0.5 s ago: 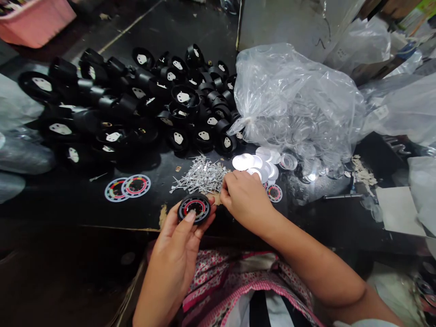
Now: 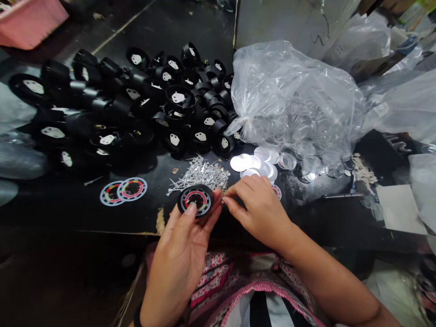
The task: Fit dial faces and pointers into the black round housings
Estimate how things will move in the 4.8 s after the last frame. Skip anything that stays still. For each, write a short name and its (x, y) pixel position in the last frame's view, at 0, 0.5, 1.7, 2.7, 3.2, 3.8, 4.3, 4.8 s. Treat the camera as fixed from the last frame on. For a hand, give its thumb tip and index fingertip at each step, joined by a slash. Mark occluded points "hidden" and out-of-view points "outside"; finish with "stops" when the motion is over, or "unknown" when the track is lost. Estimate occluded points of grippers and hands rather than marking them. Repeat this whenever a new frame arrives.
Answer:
black round housing with dial face: (196, 201) (226, 198) (239, 201) (258, 205) (259, 206) (251, 202) (249, 201) (252, 198)
small white pointer: (223, 200) (229, 203) (238, 202) (257, 205) (258, 206) (253, 203) (249, 201) (252, 198)
thin metal rod tool: (342, 196) (342, 196) (342, 196) (270, 206) (334, 191) (344, 192) stops
clear round plastic cover: hidden hidden hidden hidden hidden hidden (291, 161) (269, 186)
left hand: (194, 200)/(202, 195) (230, 203)/(223, 185) (238, 199)/(247, 198) (253, 201)/(262, 201) (251, 201)/(258, 201) (249, 203)/(247, 193) (242, 202)/(242, 193) (243, 194)/(252, 194)
right hand: (224, 198)/(229, 200) (237, 201)/(238, 207) (361, 181)/(352, 180) (259, 219)/(267, 233) (351, 184)/(349, 184) (256, 203)/(256, 206) (282, 171)/(280, 163) (278, 182)/(268, 169)

